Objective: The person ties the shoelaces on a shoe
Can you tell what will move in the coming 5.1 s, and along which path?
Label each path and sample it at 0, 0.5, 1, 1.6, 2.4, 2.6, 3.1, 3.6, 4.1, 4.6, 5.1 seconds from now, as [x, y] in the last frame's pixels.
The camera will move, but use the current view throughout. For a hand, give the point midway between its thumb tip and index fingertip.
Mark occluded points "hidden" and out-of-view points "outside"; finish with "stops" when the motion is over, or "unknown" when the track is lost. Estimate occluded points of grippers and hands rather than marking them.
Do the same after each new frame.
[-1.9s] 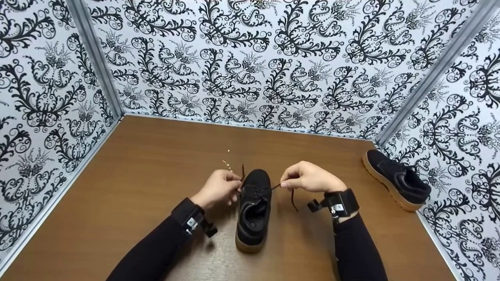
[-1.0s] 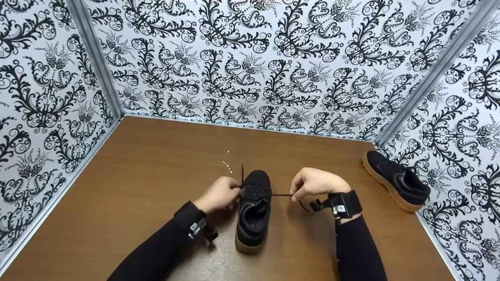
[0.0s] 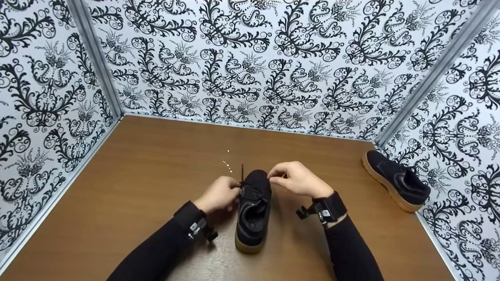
left hand: [241, 194] [242, 192] [241, 189] [242, 188] [243, 188] [243, 188] [231, 181] [234, 188] [232, 191] [236, 197] [236, 200]
right hand: [269, 181] [258, 195] [253, 205] [252, 203] [253, 202] [255, 201] [255, 201] [255, 200] [255, 199] stops

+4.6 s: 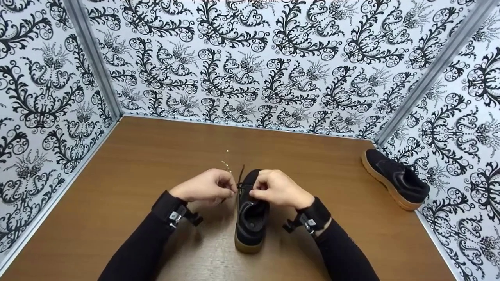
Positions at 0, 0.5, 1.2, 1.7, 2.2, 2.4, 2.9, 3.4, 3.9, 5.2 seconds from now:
left hand: [235, 197] [235, 200] [234, 195] [235, 195] [233, 191] [234, 191] [234, 194] [237, 196] [243, 206] [242, 202]

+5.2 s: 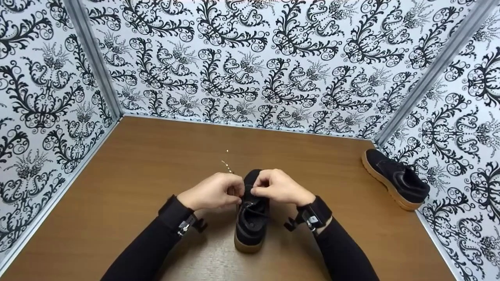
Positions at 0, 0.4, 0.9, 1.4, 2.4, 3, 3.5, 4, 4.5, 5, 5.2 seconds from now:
left hand: [242, 202] [247, 206] [252, 207] [254, 208] [240, 196] [241, 198] [243, 195] [251, 193] stops
right hand: [255, 194] [255, 195] [255, 194] [257, 194] [258, 195] [258, 195] [258, 195] [258, 195] [259, 196] [263, 208] [260, 213]

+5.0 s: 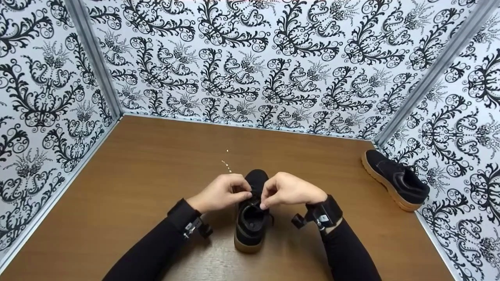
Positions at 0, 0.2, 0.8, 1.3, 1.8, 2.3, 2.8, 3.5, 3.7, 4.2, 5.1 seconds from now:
left hand: [253, 197] [253, 196] [255, 202] [254, 208] [253, 206] [255, 204] [255, 203] stops
right hand: [263, 208] [261, 213] [266, 210] [278, 212] [284, 212] [279, 208] [277, 202] stops

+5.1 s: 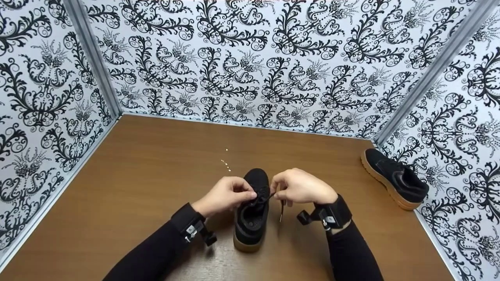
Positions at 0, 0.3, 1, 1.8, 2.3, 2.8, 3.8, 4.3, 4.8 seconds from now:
right hand: [276, 199] [276, 199] [275, 195] [267, 192] [264, 196] [266, 196] stops

